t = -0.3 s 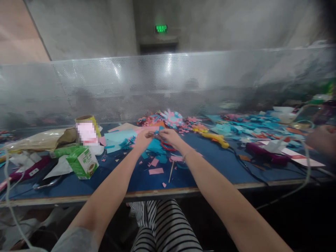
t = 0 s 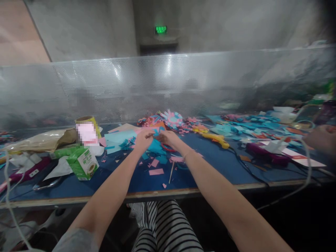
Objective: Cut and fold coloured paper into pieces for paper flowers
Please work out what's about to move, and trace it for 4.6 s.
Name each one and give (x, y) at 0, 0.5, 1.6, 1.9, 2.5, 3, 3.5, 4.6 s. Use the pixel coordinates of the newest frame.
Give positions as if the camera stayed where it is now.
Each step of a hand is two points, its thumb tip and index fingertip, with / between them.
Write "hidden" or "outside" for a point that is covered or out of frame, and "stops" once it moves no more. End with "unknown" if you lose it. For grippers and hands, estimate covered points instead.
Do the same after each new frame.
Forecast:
right hand: (158, 132)/(158, 136) (159, 136)/(160, 138) (157, 137)/(161, 138) (160, 136)/(160, 134) (163, 134)/(159, 134) (162, 135)/(158, 133) (160, 135)/(158, 133) (160, 134)/(160, 129)

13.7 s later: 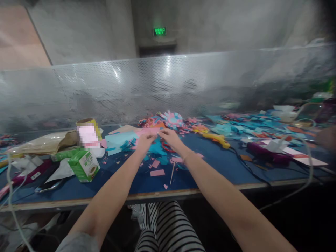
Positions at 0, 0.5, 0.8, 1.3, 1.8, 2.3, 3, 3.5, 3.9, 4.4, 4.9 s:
right hand: (158, 133)/(159, 134) (162, 129)/(163, 132) (157, 134)/(156, 133) (158, 135)/(153, 130) (163, 132)/(157, 130) (164, 135)/(160, 135) stops

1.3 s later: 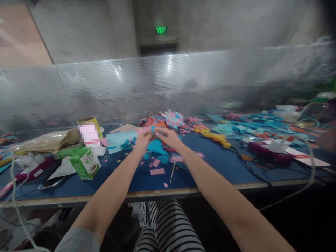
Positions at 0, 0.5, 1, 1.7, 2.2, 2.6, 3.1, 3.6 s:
right hand: (158, 135)/(153, 129) (164, 131)/(157, 129) (164, 134)/(160, 134) (162, 134)/(158, 134) (161, 135)/(159, 134) (158, 136)/(160, 134) (158, 134)/(158, 136) (159, 133)/(159, 136)

